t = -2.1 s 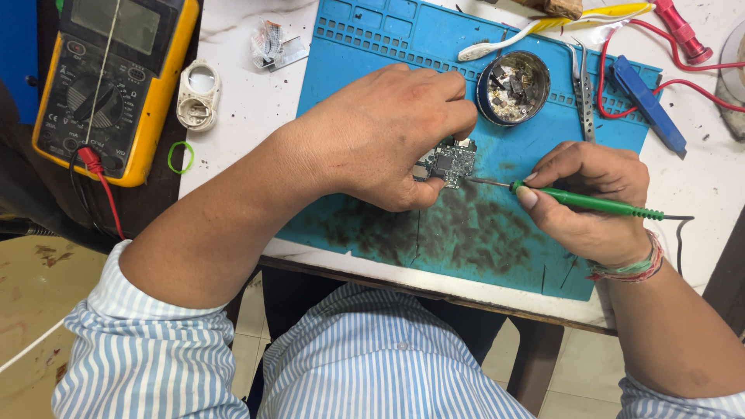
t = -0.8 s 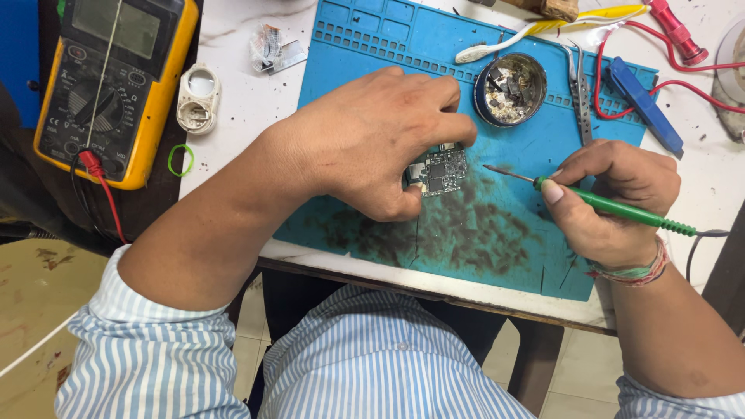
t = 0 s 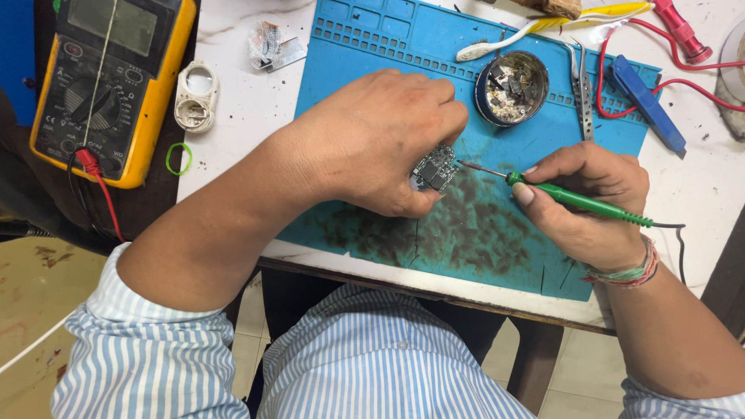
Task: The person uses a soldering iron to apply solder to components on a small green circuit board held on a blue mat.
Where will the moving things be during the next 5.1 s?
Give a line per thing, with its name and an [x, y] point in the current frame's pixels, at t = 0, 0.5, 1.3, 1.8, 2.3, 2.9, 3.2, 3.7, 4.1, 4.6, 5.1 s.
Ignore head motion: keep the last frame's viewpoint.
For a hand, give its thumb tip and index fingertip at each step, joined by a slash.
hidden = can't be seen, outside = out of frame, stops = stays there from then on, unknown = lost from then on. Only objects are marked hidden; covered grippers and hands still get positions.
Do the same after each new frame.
green soldering iron: [555, 193] [561, 195] [571, 190] [565, 191] stops
left hand: [429, 197]/[435, 140] [411, 199]/[431, 136] [426, 203]/[438, 141] stops

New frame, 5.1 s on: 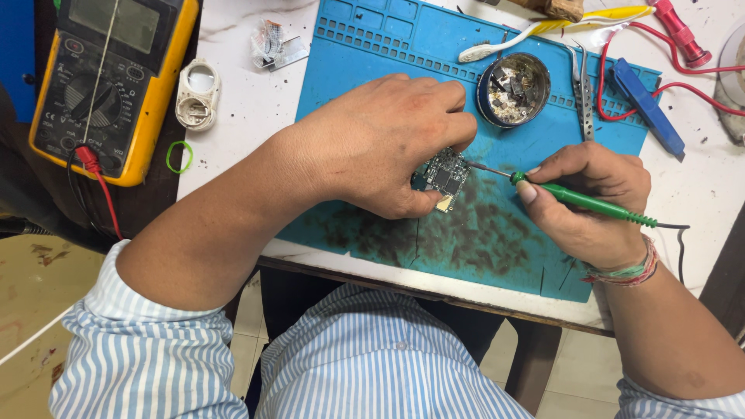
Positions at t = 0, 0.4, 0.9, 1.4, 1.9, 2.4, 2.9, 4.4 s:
green soldering iron: [561, 193] [562, 194] [563, 193] [562, 195] [570, 190] [587, 148] [577, 150] [577, 199]
right hand: [528, 185]/[540, 179] [526, 185]/[539, 179] [528, 184]/[540, 177] [529, 185]/[542, 180] [540, 179]/[554, 176] [563, 139]/[576, 132] [548, 136]/[562, 133] [540, 188]/[553, 188]

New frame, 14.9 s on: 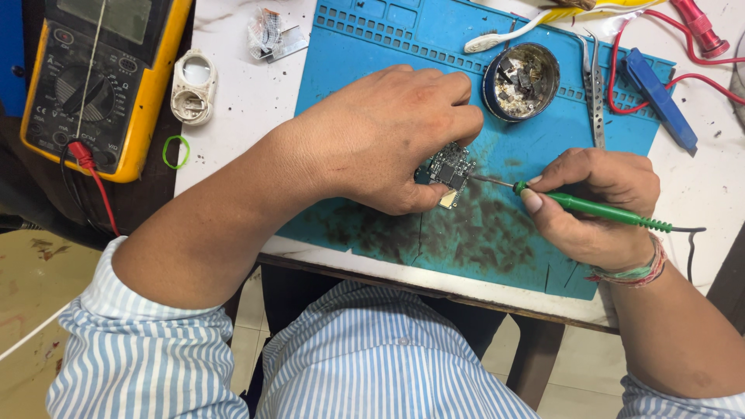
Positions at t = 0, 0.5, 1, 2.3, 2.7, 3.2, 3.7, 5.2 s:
green soldering iron: [569, 201] [571, 202] [569, 203] [559, 206] [558, 205] [558, 205] [574, 202] [552, 211]
left hand: [439, 198]/[444, 142] [439, 198]/[445, 142] [439, 198]/[444, 143] [439, 201]/[446, 142] [440, 202]/[446, 143] [440, 202]/[446, 143] [425, 216]/[423, 149] [426, 207]/[440, 154]
right hand: [531, 192]/[544, 190] [531, 191]/[545, 191] [529, 193]/[542, 192] [520, 195]/[532, 188] [521, 194]/[533, 188] [526, 194]/[539, 189] [538, 190]/[552, 189] [513, 204]/[525, 198]

